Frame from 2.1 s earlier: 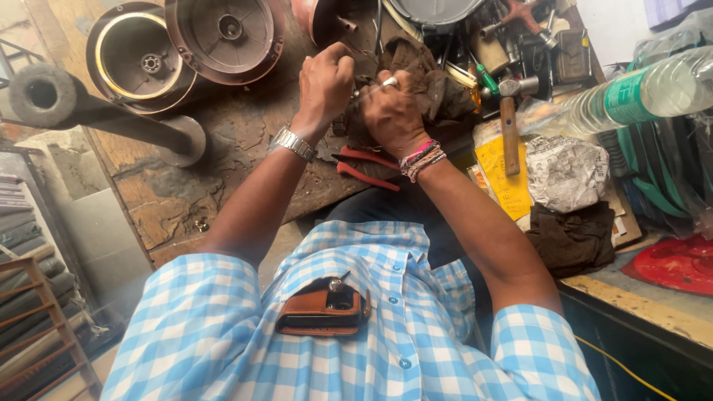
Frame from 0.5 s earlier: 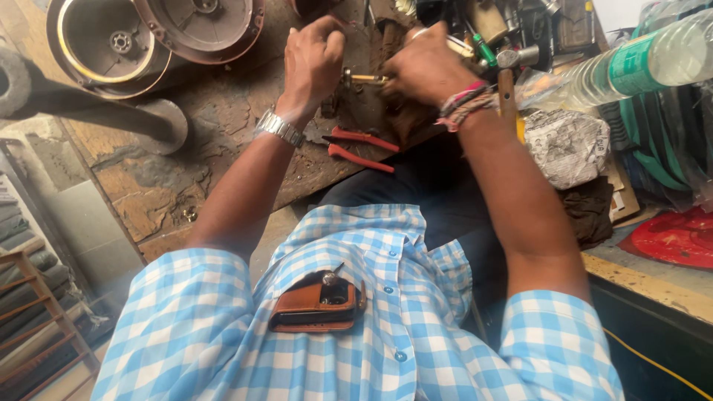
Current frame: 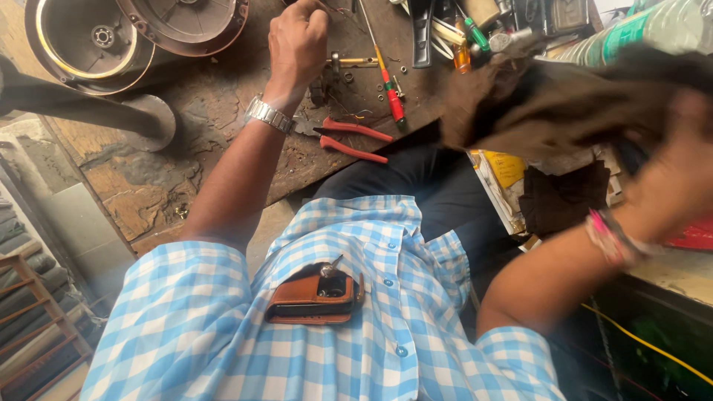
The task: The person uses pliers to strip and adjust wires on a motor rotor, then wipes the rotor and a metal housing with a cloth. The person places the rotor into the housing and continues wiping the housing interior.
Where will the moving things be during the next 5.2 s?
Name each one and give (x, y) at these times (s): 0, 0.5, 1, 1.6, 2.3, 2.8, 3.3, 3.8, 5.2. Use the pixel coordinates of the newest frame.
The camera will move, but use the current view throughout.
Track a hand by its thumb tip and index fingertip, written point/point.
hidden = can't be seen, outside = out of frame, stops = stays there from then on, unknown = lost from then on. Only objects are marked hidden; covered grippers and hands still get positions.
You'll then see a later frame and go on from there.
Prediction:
dark brown wiping cloth: (568, 100) (588, 182) (581, 173) (581, 173) (581, 173) (582, 177) (555, 86) (462, 60) (451, 44)
motor rotor with shaft and wires: (323, 65) (325, 65) (325, 63) (336, 33) (345, 43) (344, 41) (340, 38) (338, 29) (328, 36)
left hand: (313, 13)/(324, 14) (317, 13)/(322, 18) (325, 8)/(323, 18) (324, 50)/(303, 25) (335, 15)/outside outside outside outside outside
right hand: (630, 112)/(657, 91) (633, 195)/(671, 184) (369, 87)/(373, 54) (374, 62)/(373, 53) (397, 51)/(400, 38) (534, 210)/(559, 190) (537, 60)/(563, 42) (359, 26)/(366, 22) (382, 51)/(364, 27)

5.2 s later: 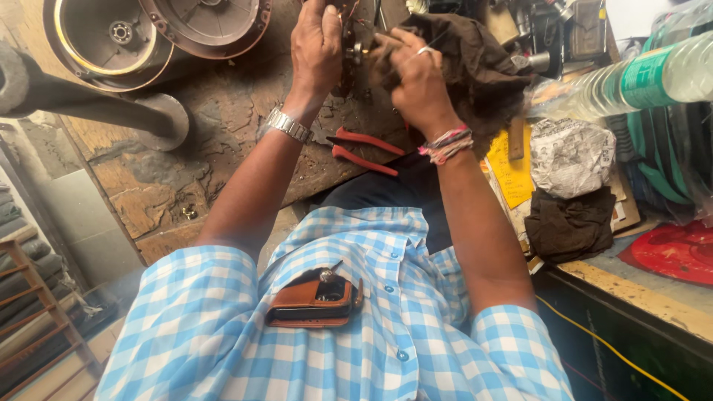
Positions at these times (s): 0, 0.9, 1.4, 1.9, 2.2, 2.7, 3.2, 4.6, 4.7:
dark brown wiping cloth: (468, 67) (439, 63) (463, 67) (473, 76) stops
right hand: (399, 68)/(382, 44) (433, 64)/(423, 50) (391, 81)/(402, 54) (394, 70)/(395, 59) (389, 64)/(381, 54) (388, 68)/(390, 58) (389, 70)/(396, 57) (387, 64)/(376, 55) (384, 62)/(376, 56)

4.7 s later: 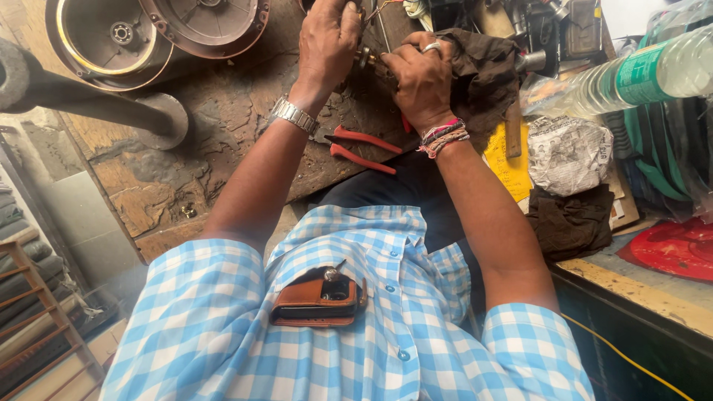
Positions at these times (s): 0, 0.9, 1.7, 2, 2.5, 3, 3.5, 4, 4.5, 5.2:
dark brown wiping cloth: (479, 76) (618, 178) (598, 210) (598, 210) (598, 210) (598, 210) (598, 210) (598, 210) (598, 210) (587, 204)
motor rotor with shaft and wires: (354, 53) (356, 52) (356, 67) (354, 70) (357, 73) (350, 63) (350, 61) (339, 56) stops
left hand: (350, 5)/outside (355, 4)/(350, 0) (347, 50)/(352, 23) (347, 68)/(348, 36) (353, 68)/(353, 35) (366, 73)/(337, 38) (343, 58)/(317, 70) (333, 50)/(312, 67) (338, 52)/(315, 66) (339, 52)/(316, 60)
right hand: (392, 62)/(385, 56) outside (495, 188)/(508, 175) (417, 134)/(421, 124) (391, 142)/(394, 123) (384, 150)/(386, 136) (384, 148)/(386, 136) (383, 150)/(386, 139) (382, 151)/(384, 140) (553, 215)/(621, 197)

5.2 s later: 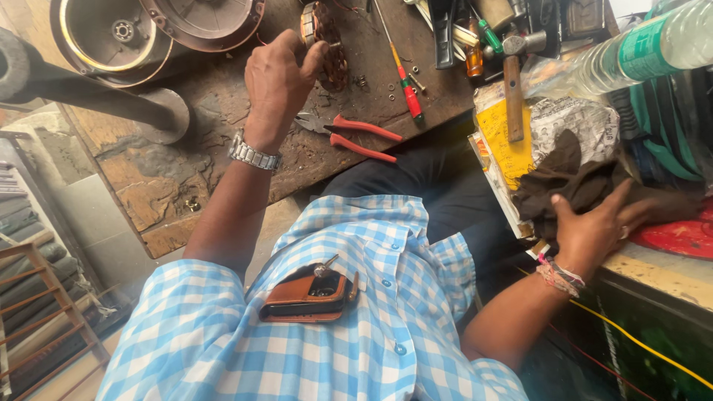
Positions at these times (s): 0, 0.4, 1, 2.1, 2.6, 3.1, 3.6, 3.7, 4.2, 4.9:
dark brown wiping cloth: (585, 187) (652, 159) (393, 22) (391, 14) (381, 37) (389, 36) (378, 22) (371, 34) (379, 27) (381, 34)
left hand: (323, 45)/(301, 54) (326, 44)/(300, 53) (330, 33)/(303, 46) (323, 26)/(302, 38) (332, 32)/(307, 42) (323, 24)/(303, 37) (320, 25)/(299, 39) (319, 26)/(297, 41) (316, 21)/(296, 37) (319, 20)/(301, 35)
right hand: (555, 201)/(625, 178) (677, 170)/(697, 165) (363, 59)/(346, 37) (348, 36)/(346, 16) (388, 7)/(392, 1) (333, 31)/(342, 28) (349, 53)/(341, 39) (365, 39)/(355, 29) (350, 48)/(340, 31) (384, 9)/(391, 4)

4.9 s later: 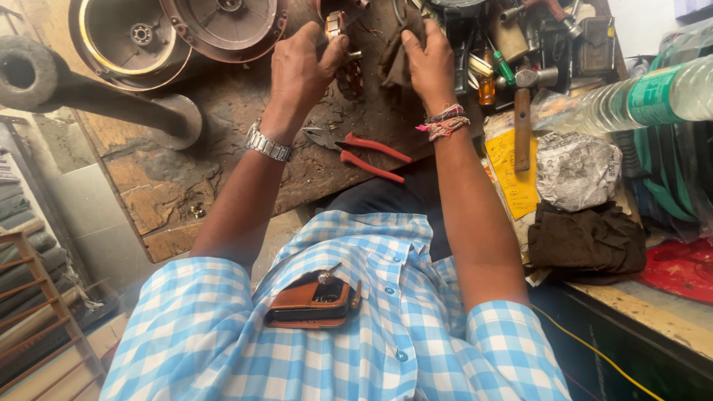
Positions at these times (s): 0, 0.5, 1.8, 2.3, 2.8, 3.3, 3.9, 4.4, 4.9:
dark brown wiping cloth: (401, 56) (403, 57) (608, 214) (592, 221) stops
motor rotor with shaft and wires: (343, 56) (344, 54) (346, 57) (350, 60) (352, 63) (351, 58) (355, 55) (359, 62) (361, 58)
red-handled pliers: (361, 153) (361, 153) (361, 153) (353, 146) (331, 154) (330, 158) (329, 150) (332, 144) (330, 144)
left hand: (345, 39)/(326, 50) (350, 40)/(327, 51) (351, 34)/(328, 36) unknown
right hand: (405, 32)/(412, 28) (352, 45)/(365, 45) (577, 193)/(595, 177) (361, 170)/(362, 151) (332, 131)/(328, 114) (407, 108)/(417, 86) (336, 172)/(330, 142) (344, 164)/(344, 134) (344, 165)/(343, 139)

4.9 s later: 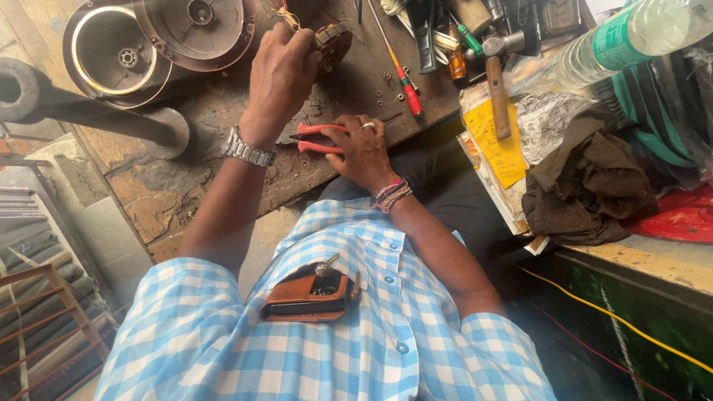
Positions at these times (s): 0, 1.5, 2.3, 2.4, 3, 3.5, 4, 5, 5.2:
left hand: (318, 54)/(310, 38) (324, 62)/(313, 43) (317, 49)/(307, 21) (316, 49)/(308, 23) (319, 48)/(313, 21) (319, 36)/(311, 16) (313, 32)/(301, 13) (311, 40)/(309, 22) (303, 39)/(300, 16)

